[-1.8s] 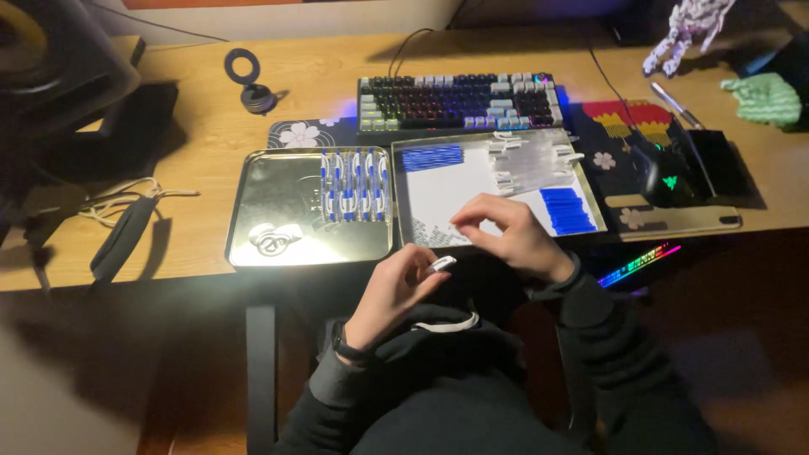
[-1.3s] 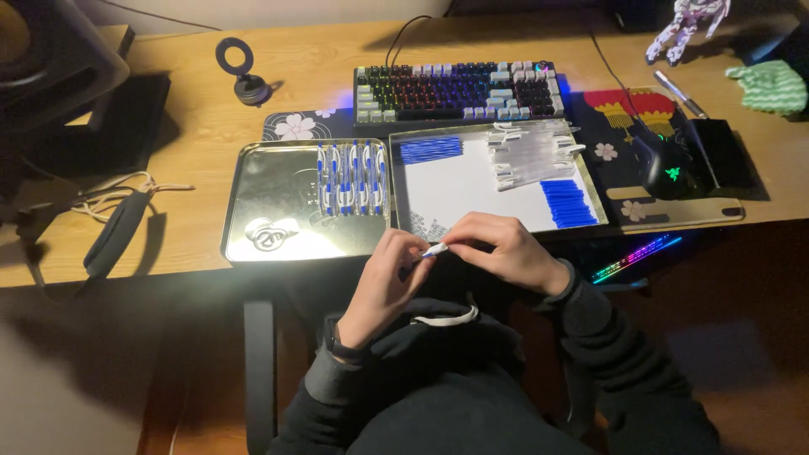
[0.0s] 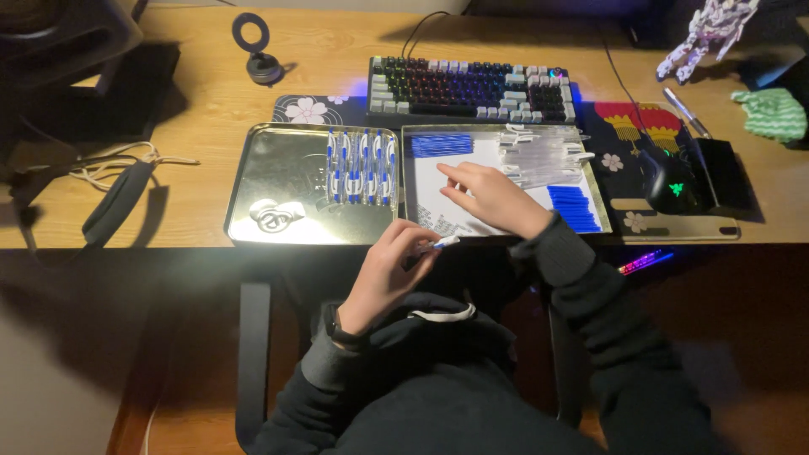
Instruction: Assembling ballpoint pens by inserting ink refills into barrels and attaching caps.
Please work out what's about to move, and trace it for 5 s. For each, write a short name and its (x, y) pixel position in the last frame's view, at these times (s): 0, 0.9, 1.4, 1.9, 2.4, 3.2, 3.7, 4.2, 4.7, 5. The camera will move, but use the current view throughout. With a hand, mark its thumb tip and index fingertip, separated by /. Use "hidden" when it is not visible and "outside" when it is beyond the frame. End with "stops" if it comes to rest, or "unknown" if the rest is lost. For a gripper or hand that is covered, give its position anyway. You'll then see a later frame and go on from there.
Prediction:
thin blue ink refill: hidden hidden (456, 185) (524, 192) (616, 193) (492, 214) (480, 218) (472, 220) hidden hidden
right hand: (448, 189)/(435, 164) (440, 178)/(434, 162) (463, 188)/(478, 190) (515, 164)/(506, 158) (614, 192)/(601, 187) (495, 212)/(530, 174) (484, 215)/(512, 180) (472, 221)/(494, 187) (542, 211)/(547, 209) (549, 219)/(553, 218)

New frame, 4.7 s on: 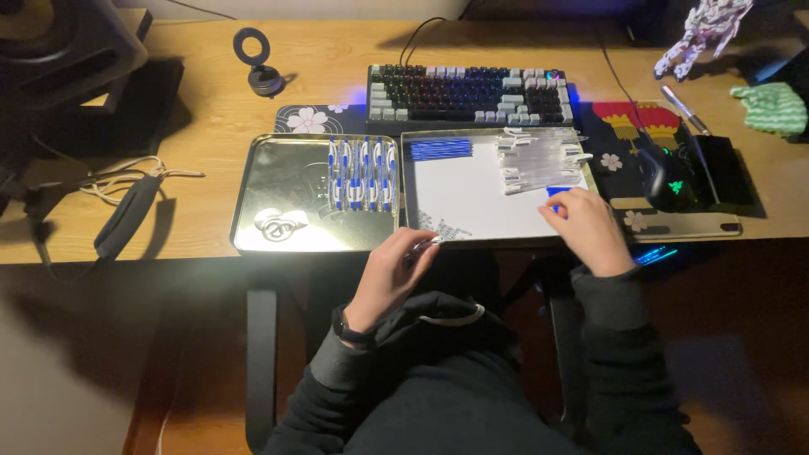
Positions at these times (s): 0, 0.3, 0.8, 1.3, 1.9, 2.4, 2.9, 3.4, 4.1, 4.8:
blue pen plunger cap: hidden hidden hidden (568, 198) (490, 231) (460, 247) (454, 240) stops
right hand: (543, 211)/(548, 208) (550, 218)/(554, 217) (573, 202)/(577, 208) (569, 179)/(566, 183) (505, 218)/(500, 220) (471, 234)/(468, 233) (469, 227)/(464, 228) (472, 226)/(469, 229) (470, 226)/(468, 227) (460, 238)/(458, 233)

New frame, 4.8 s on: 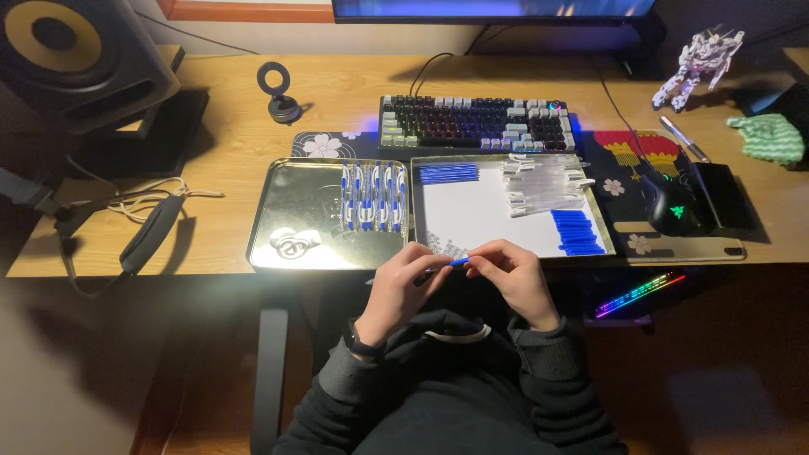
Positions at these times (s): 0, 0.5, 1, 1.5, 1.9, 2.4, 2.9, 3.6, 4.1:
clear pen barrel with white clip: (430, 269) (430, 264) (438, 269) (436, 271) (439, 263) (444, 267) (448, 273) (458, 285) (456, 272)
left hand: (449, 270)/(452, 262) (449, 267)/(454, 258) (449, 269)/(454, 269) (449, 277)/(459, 251) (440, 266)/(447, 259) (441, 270)/(448, 265) (444, 272)/(451, 270) (454, 283)/(460, 280) (455, 280)/(466, 268)
right hand: (468, 259)/(466, 255) (465, 258)/(463, 253) (464, 266)/(459, 263) (459, 270)/(455, 266) (465, 259)/(460, 253) (460, 267)/(456, 260) (462, 275)/(459, 269) (465, 296)/(469, 281) (466, 275)/(468, 267)

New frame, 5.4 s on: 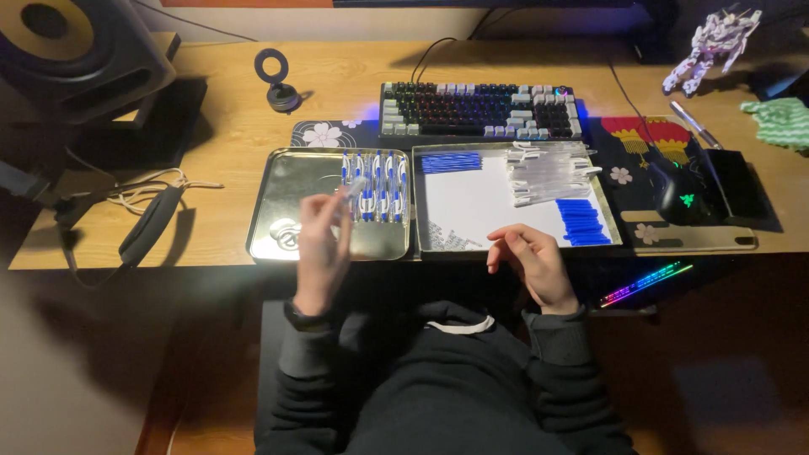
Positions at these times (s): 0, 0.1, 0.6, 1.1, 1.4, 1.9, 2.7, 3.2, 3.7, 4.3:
clear pen barrel with white clip: (346, 196) (326, 189) (297, 183) (279, 204) (282, 202) (309, 199) (327, 191) (339, 194) (340, 195) (339, 201)
left hand: (348, 211)/(348, 196) (323, 207)/(317, 183) (295, 200)/(294, 181) (293, 206)/(277, 195) (285, 203)/(273, 200) (293, 219)/(293, 216) (324, 211)/(323, 209) (336, 210)/(335, 207) (338, 205)/(336, 203) (384, 228)/(388, 221)
right hand: (510, 232)/(490, 236) (511, 231)/(490, 235) (503, 235)/(485, 241) (501, 237)/(485, 243) (499, 237)/(484, 244) (495, 240)/(480, 247) (492, 242)/(478, 248) (488, 243)/(475, 250) (493, 241)/(479, 248) (521, 185)/(519, 179)

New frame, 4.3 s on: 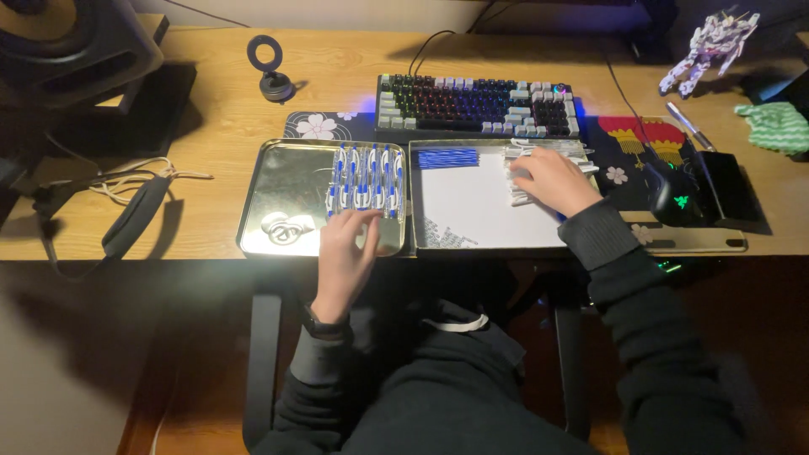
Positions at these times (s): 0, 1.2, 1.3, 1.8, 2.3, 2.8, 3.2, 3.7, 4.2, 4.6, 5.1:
clear pen barrel with white clip: (537, 173) (421, 231) (387, 227) (375, 230) (385, 250) (398, 261) (402, 240) (409, 240) (419, 244) stops
left hand: (377, 222)/(382, 215) (397, 238)/(400, 223) (387, 231)/(386, 220) (348, 213)/(367, 218) (364, 218)/(380, 237) (403, 233)/(411, 250) (415, 242)/(426, 235) (423, 243)/(430, 228) (432, 251)/(436, 234) (437, 252)/(436, 239) (434, 255)/(444, 235)
right hand: (516, 181)/(514, 175) (456, 229)/(455, 220) (452, 229)/(443, 214) (440, 228)/(437, 221) (439, 226)/(439, 216) (434, 224)/(434, 220) (445, 222)/(446, 219) (447, 227)/(439, 215) (441, 238)/(433, 234) (443, 241)/(442, 238) (556, 206)/(557, 208)

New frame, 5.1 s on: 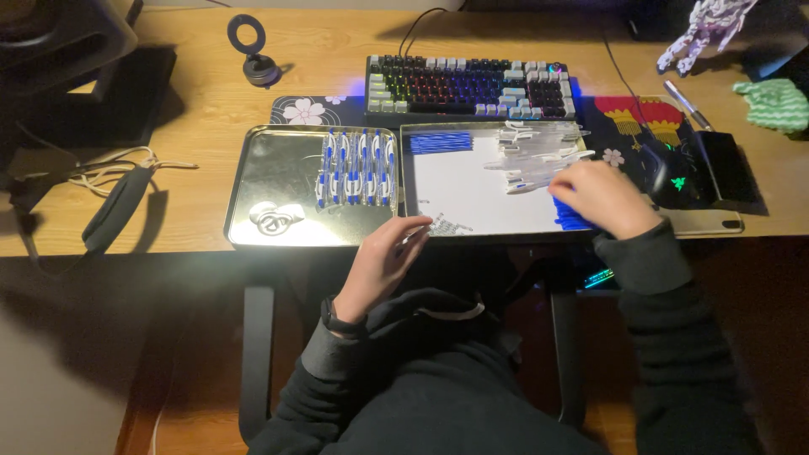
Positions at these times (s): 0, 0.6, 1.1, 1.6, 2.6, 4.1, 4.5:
clear pen barrel with white clip: (411, 236) (408, 237) (405, 236) (406, 235) (397, 233) (388, 228) (389, 237)
left hand: (426, 242)/(435, 222) (422, 241)/(432, 223) (416, 244)/(427, 223) (418, 245)/(429, 224) (413, 235)/(417, 223) (406, 227)/(408, 213) (413, 231)/(414, 218)
right hand: (550, 189)/(551, 192) (442, 185)/(437, 165) (443, 172)/(436, 152) (446, 182)/(432, 159) (439, 178)/(440, 166) (521, 203)/(522, 200) (565, 206)/(561, 201)

